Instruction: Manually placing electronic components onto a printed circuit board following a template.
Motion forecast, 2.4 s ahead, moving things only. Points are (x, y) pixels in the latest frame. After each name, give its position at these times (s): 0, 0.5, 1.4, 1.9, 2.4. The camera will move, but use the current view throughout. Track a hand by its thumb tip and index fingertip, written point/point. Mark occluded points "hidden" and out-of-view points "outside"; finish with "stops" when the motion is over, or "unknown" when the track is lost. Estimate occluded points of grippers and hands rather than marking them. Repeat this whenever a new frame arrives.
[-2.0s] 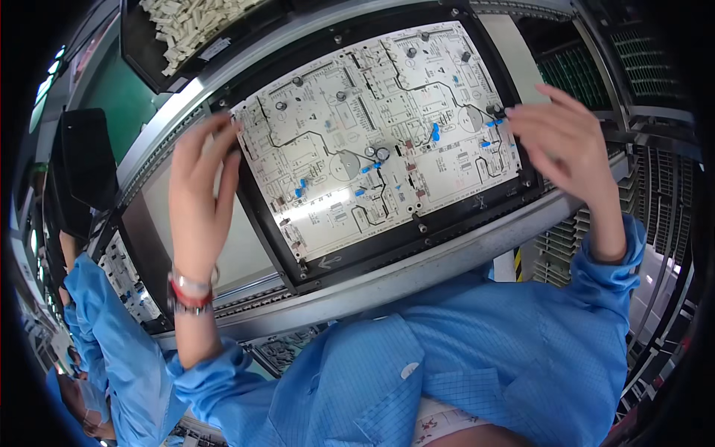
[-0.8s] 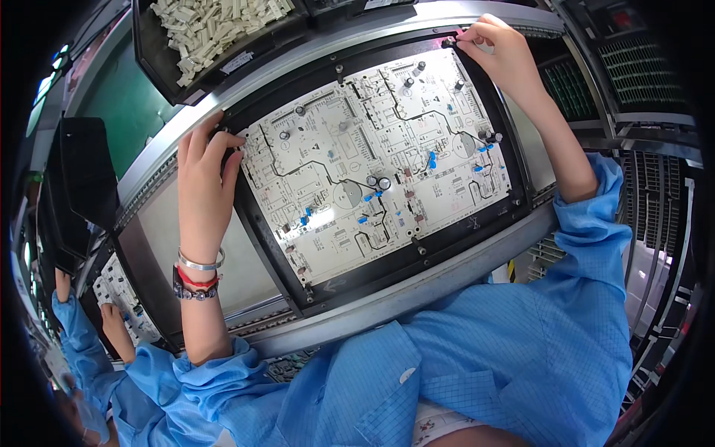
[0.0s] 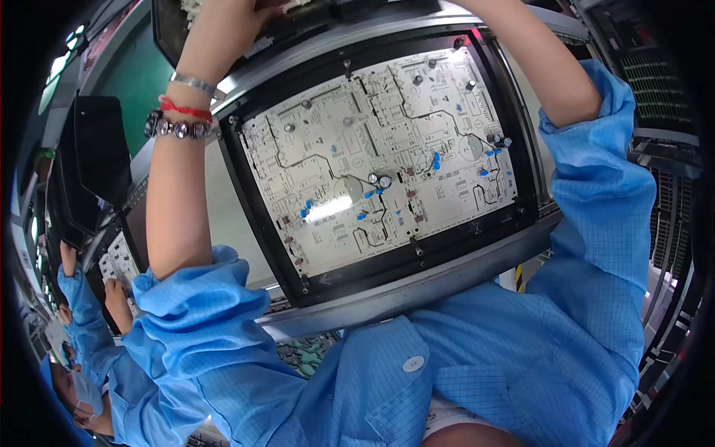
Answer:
left hand: (280, 8)/(288, 0) (293, 9)/outside (245, 25)/(260, 4) (284, 127)/(288, 102) (283, 131)/(276, 92)
right hand: outside outside (347, 235)/(339, 230) (355, 234)/(345, 229) (333, 251)/(333, 241)

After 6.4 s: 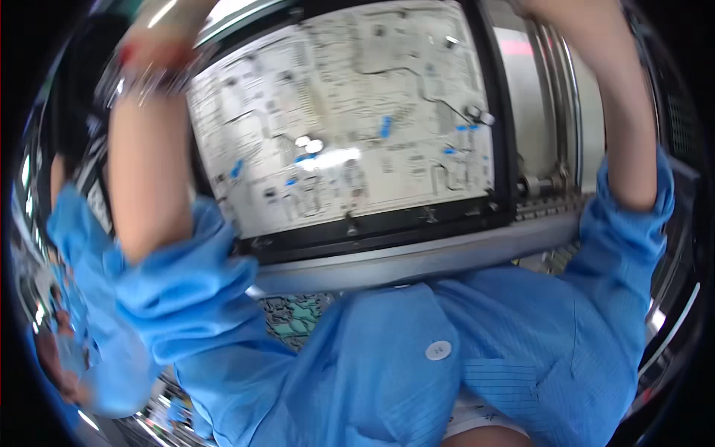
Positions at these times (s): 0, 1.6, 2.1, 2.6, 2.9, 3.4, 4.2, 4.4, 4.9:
white printed circuit board: hidden hidden hidden hidden hidden hidden (594, 327) (591, 338) (622, 127)
bunch of small dark capacitors: hidden (445, 153) (430, 155) hidden hidden hidden hidden hidden hidden
right hand: outside (420, 150)/(417, 147) (409, 157)/(409, 156) (461, 169)/(442, 151) (647, 197)/(659, 184) (613, 266)/(612, 267) (595, 364)/(596, 359) (586, 384)/(589, 373) (656, 201)/(655, 181)

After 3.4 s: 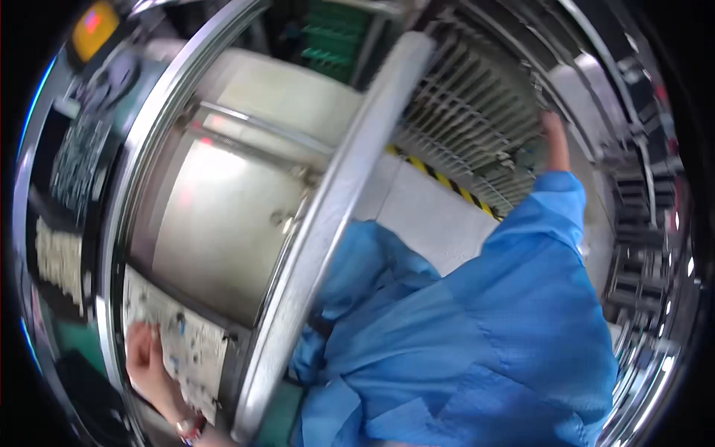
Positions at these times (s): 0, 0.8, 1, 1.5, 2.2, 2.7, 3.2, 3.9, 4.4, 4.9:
white printed circuit board: hidden (570, 155) (578, 168) (324, 53) (280, 14) (282, 15) (281, 26) (261, 38) (270, 47) (254, 10)
left hand: (153, 341)/(148, 330) (157, 334)/(144, 316) (160, 335)/(144, 316) (171, 345)/(150, 330) (178, 339)/(158, 326) (178, 323)/(159, 307) (177, 326)/(158, 302) (178, 328)/(162, 306) (179, 328)/(164, 305) (184, 377)/(170, 367)
right hand: (519, 100)/(520, 102) (608, 172)/(604, 167) (622, 196)/(613, 185) (426, 32)/(405, 21) outside outside (327, 3)/(309, 7) (323, 10)/(313, 11) (334, 13)/(326, 13) outside

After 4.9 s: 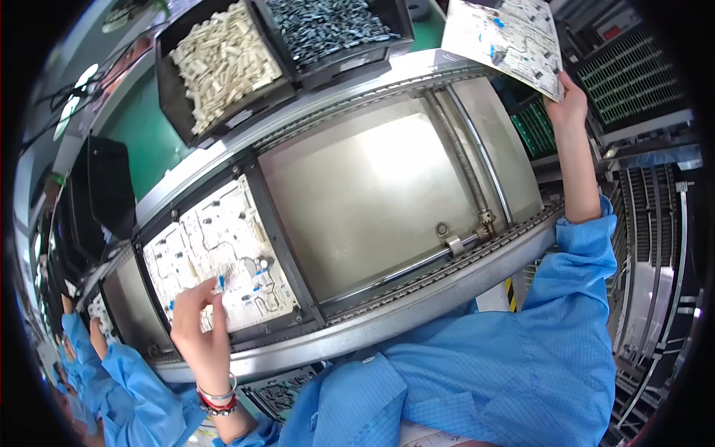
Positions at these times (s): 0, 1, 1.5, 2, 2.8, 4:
white printed circuit board: (505, 42) (526, 23) (539, 72) (612, 150) (435, 230) (429, 227)
black board carrier frame: (285, 392) (323, 374) (415, 285) (433, 232) (428, 227) (427, 223)
left hand: (216, 301)/(210, 284) (273, 405)/(269, 409) (400, 316)/(400, 314) (436, 149)/(426, 131) (361, 281)/(330, 266) (354, 258)/(320, 243)
right hand: (561, 72)/(551, 64) (559, 59)/(549, 53) (584, 117)/(579, 108) (623, 202)/(632, 169) (526, 205)/(526, 158) (531, 178)/(541, 143)

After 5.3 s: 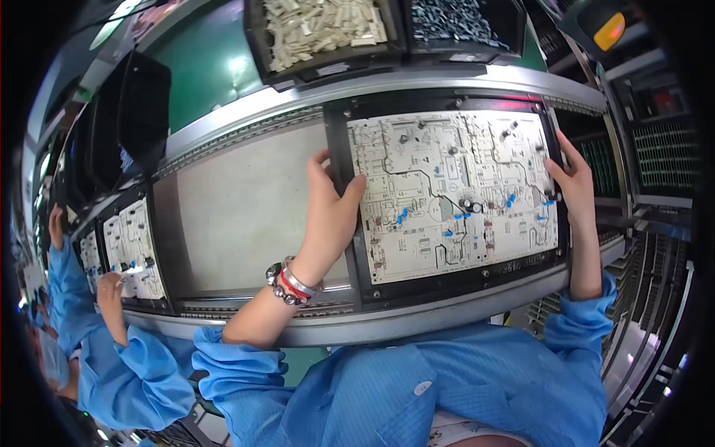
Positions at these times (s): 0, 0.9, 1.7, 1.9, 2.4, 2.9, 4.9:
white printed circuit board: (458, 194) (431, 199) stops
black board carrier frame: (456, 198) (429, 205) stops
left hand: (360, 179)/(333, 155) (359, 307)/(382, 264) (353, 186)/(376, 160) (328, 151)/(348, 124) (337, 153)/(360, 136) (289, 257)/(308, 226) outside
right hand: (546, 163)/(553, 133) (487, 271)/(481, 257) (550, 244)/(541, 232) (561, 210)/(546, 199) (439, 118)/(448, 112) (540, 114)/(538, 104) unknown

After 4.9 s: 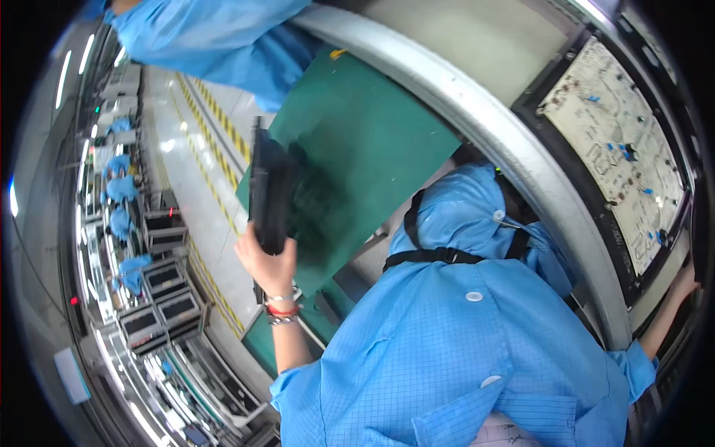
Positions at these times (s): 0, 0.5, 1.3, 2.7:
black board carrier frame: (271, 196) (351, 181) hidden hidden
left hand: (287, 238)/(255, 219) (375, 181)/(348, 150) unknown

